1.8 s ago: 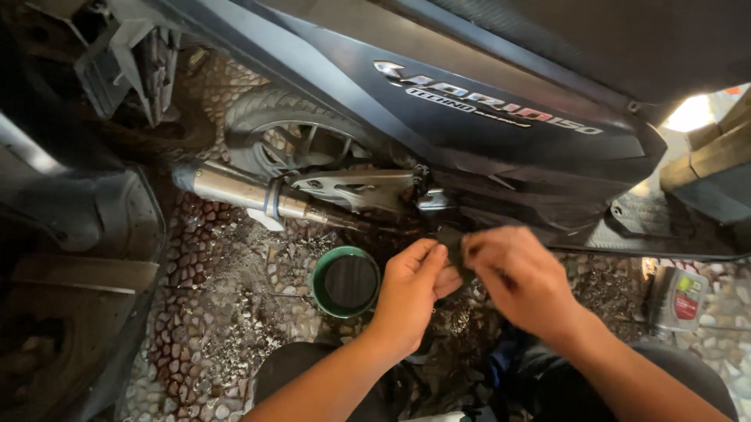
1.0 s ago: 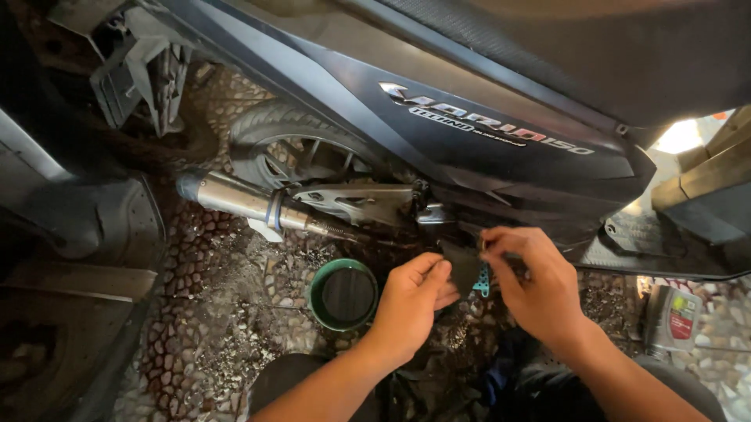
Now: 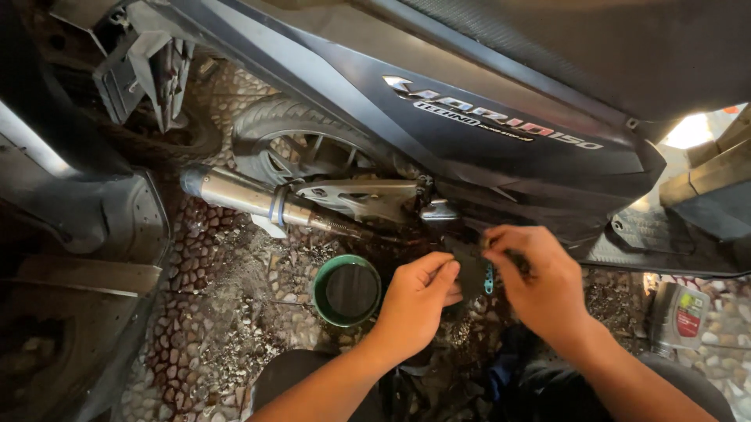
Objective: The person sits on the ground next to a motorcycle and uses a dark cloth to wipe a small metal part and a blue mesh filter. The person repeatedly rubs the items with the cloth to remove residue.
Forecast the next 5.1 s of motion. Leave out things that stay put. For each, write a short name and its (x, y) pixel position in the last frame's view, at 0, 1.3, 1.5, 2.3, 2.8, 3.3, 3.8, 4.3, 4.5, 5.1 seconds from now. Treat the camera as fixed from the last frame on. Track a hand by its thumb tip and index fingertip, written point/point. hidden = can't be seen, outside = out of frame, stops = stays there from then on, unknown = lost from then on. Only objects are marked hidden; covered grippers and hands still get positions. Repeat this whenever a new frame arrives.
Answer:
dark cloth: (467, 270) (463, 268) (457, 268) (462, 269) (455, 262) (455, 291) (468, 287) (477, 272) (463, 272) (456, 271)
small round metal part: (485, 243) (489, 249) (473, 256) (491, 244) (467, 263) (475, 262) (482, 261) (501, 238) (494, 241) (467, 264)
left hand: (454, 266)/(467, 270) (451, 264)/(462, 263) (448, 260)/(460, 261) (443, 258)/(454, 262) (442, 257)/(455, 263) (457, 275)/(466, 283) (453, 263)/(457, 268) (479, 287)/(475, 292) (468, 269)/(474, 274) (449, 256)/(465, 269)
right hand: (492, 253)/(497, 242) (490, 262)/(500, 243) (475, 268)/(483, 253) (494, 253)/(499, 236) (471, 275)/(475, 257) (478, 273)/(466, 266) (484, 270)/(475, 258) (500, 246)/(496, 233) (494, 250)/(502, 234) (473, 278)/(474, 255)

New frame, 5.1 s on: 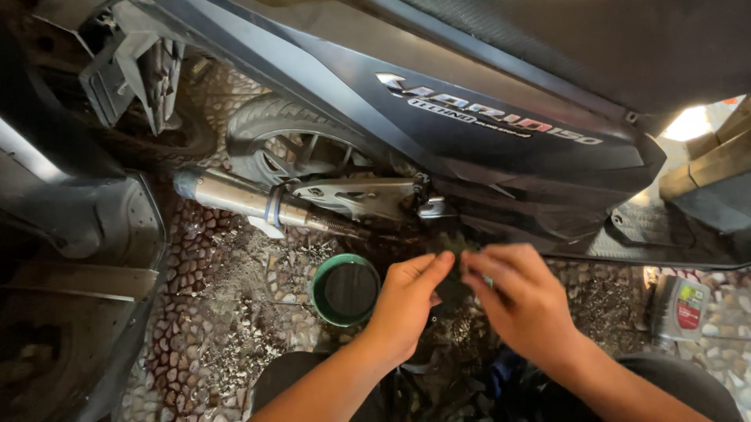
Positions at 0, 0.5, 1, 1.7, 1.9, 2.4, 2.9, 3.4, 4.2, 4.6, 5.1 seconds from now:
small round metal part: (465, 265) (483, 245) (471, 251) (461, 265) (488, 238) (466, 265) (483, 248) (472, 259) (489, 239) (486, 243) (483, 250)
right hand: (471, 279)/(471, 256) (487, 256)/(491, 234) (476, 261)/(478, 245) (467, 277)/(467, 260) (492, 249)/(496, 229) (473, 279)/(473, 257) (486, 259)/(490, 238) (476, 271)/(478, 251) (503, 245)/(490, 230) (496, 250)/(487, 234) (489, 264)/(487, 242)

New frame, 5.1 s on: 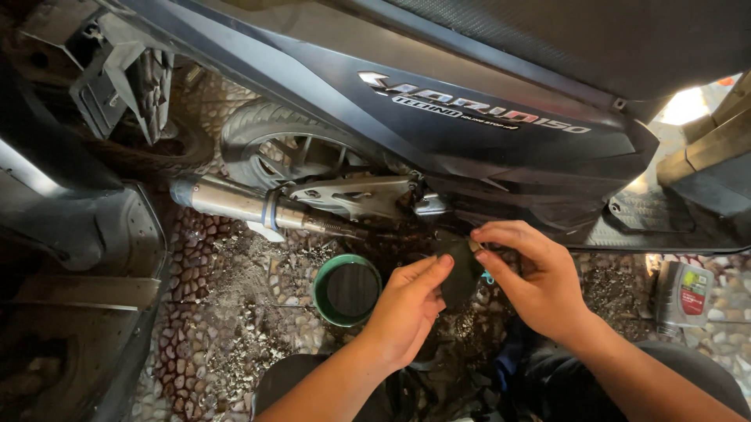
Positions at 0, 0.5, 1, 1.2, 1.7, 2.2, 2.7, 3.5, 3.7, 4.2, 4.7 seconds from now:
dark cloth: (459, 267) (454, 265) (455, 274) (461, 267) (450, 263) (459, 267) (458, 267) (459, 267) (456, 262) (445, 259) (455, 268)
small round metal part: (475, 245) (475, 249) (467, 262) (491, 220) (482, 237) (486, 237) (488, 237) (482, 241) (482, 239) (483, 234) (460, 262)
left hand: (443, 260)/(457, 264) (443, 260)/(462, 260) (447, 263)/(462, 266) (441, 260)/(457, 266) (432, 252)/(452, 254) (436, 257)/(442, 267) (438, 256)/(454, 257) (435, 256)/(444, 261) (433, 253)/(447, 258) (419, 248)/(414, 270) (438, 258)/(454, 261)
right hand: (482, 258)/(479, 236) (481, 261)/(486, 239) (470, 275)/(479, 256) (499, 229)/(498, 212) (493, 248)/(480, 229) (497, 243)/(488, 227) (493, 249)/(492, 229) (486, 247)/(492, 247) (471, 287)/(467, 284) (489, 243)/(492, 240) (464, 272)/(468, 260)

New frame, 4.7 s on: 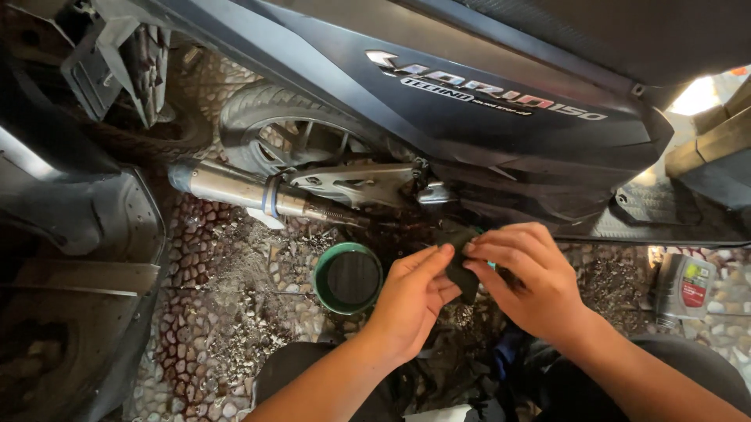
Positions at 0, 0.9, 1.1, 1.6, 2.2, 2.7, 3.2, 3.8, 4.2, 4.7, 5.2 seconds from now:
small round metal part: (467, 252) (481, 238) (483, 233) (485, 237) (485, 238) (487, 237) (482, 259) (498, 220) (511, 232) (507, 236) (498, 237)
left hand: (444, 247)/(460, 251) (439, 251)/(445, 261) (440, 247)/(456, 253) (442, 249)/(460, 252) (445, 249)/(453, 260) (447, 251)/(464, 258) (445, 251)/(461, 254) (443, 253)/(465, 254) (440, 247)/(464, 250) (440, 248)/(464, 249) (440, 246)/(458, 246)
right hand: (470, 262)/(476, 249) (483, 249)/(492, 229) (487, 245)/(495, 223) (486, 251)/(502, 223) (492, 251)/(494, 225) (492, 252)/(492, 226) (485, 267)/(493, 252) (506, 229)/(506, 211) (531, 226)/(498, 226) (526, 231)/(502, 228) (510, 246)/(511, 227)

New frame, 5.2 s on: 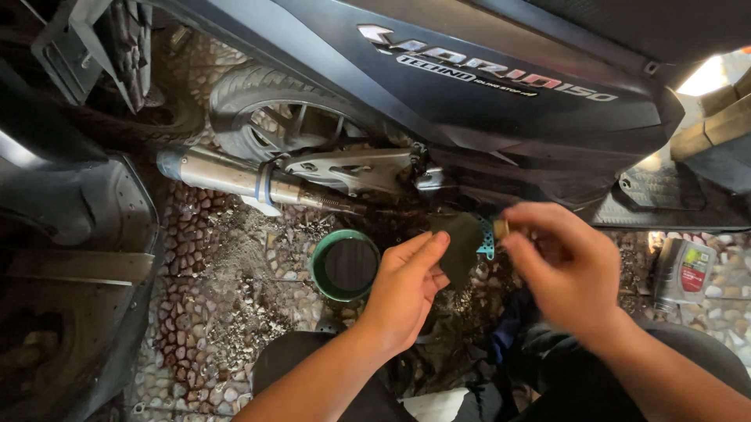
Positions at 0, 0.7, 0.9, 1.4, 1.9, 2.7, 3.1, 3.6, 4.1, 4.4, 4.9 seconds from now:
dark cloth: (459, 246) (459, 246) (460, 247) (461, 248) (460, 247) (461, 247) (456, 245) (455, 257) (441, 255) (454, 241) (472, 259)
small round metal part: (500, 229) (509, 209) (504, 220) (509, 221) (503, 225) (505, 205) (481, 226) (474, 237) (466, 249) (470, 248) (476, 264)
left hand: (439, 238)/(457, 239) (437, 239)/(458, 240) (436, 239)/(463, 240) (437, 239)/(463, 239) (439, 241)/(465, 239) (435, 241)/(453, 238) (448, 260)/(445, 269) (454, 262)/(459, 248) (440, 237)/(449, 230) (457, 253)/(464, 232) (471, 277)/(480, 254)
right hand: (512, 239)/(513, 218) (526, 214)/(510, 182) (523, 222)/(500, 207) (527, 214)/(508, 204) (525, 220)/(520, 226) (516, 211)/(510, 198) (496, 226)/(483, 225) (475, 249)/(468, 255) (485, 250)/(477, 246) (484, 250)/(474, 243) (483, 252)/(469, 254)

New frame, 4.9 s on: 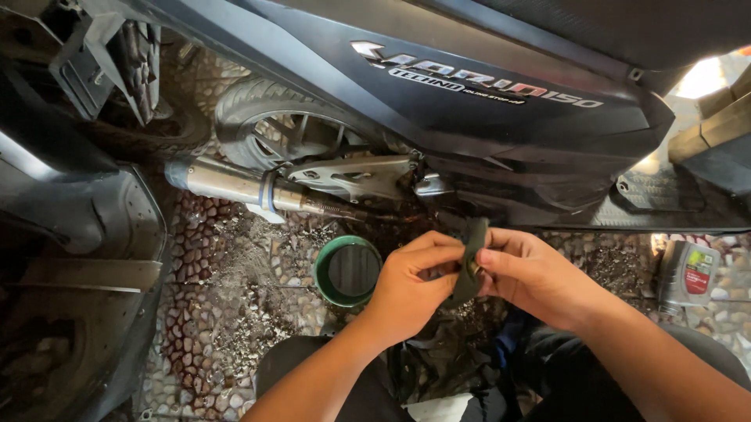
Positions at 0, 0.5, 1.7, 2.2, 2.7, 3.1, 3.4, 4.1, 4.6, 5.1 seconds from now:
dark cloth: (469, 260) (465, 253) (439, 244) (461, 250) (456, 249) (450, 261) (447, 251) (452, 250) (464, 246) (453, 239)
small round metal part: (474, 265) (466, 260) (477, 261) (472, 257) (461, 242) (458, 253) (466, 254) (471, 265) (474, 272) (460, 249)
left hand: (469, 277)/(477, 254) (464, 272)/(457, 261) (434, 254)/(427, 234) (456, 264)/(462, 242) (455, 260)/(457, 245) (452, 263)/(448, 262) (441, 247)/(451, 238) (443, 254)/(440, 238) (449, 269)/(455, 251) (446, 253)/(451, 236)
right hand: (480, 253)/(467, 255) (480, 258)/(470, 254) (490, 260)/(475, 250) (476, 262)/(476, 240) (472, 266)/(466, 247) (467, 270)/(468, 252) (471, 263)/(476, 245) (610, 202)/(490, 171) (596, 192)/(485, 171) (546, 209)/(486, 187)

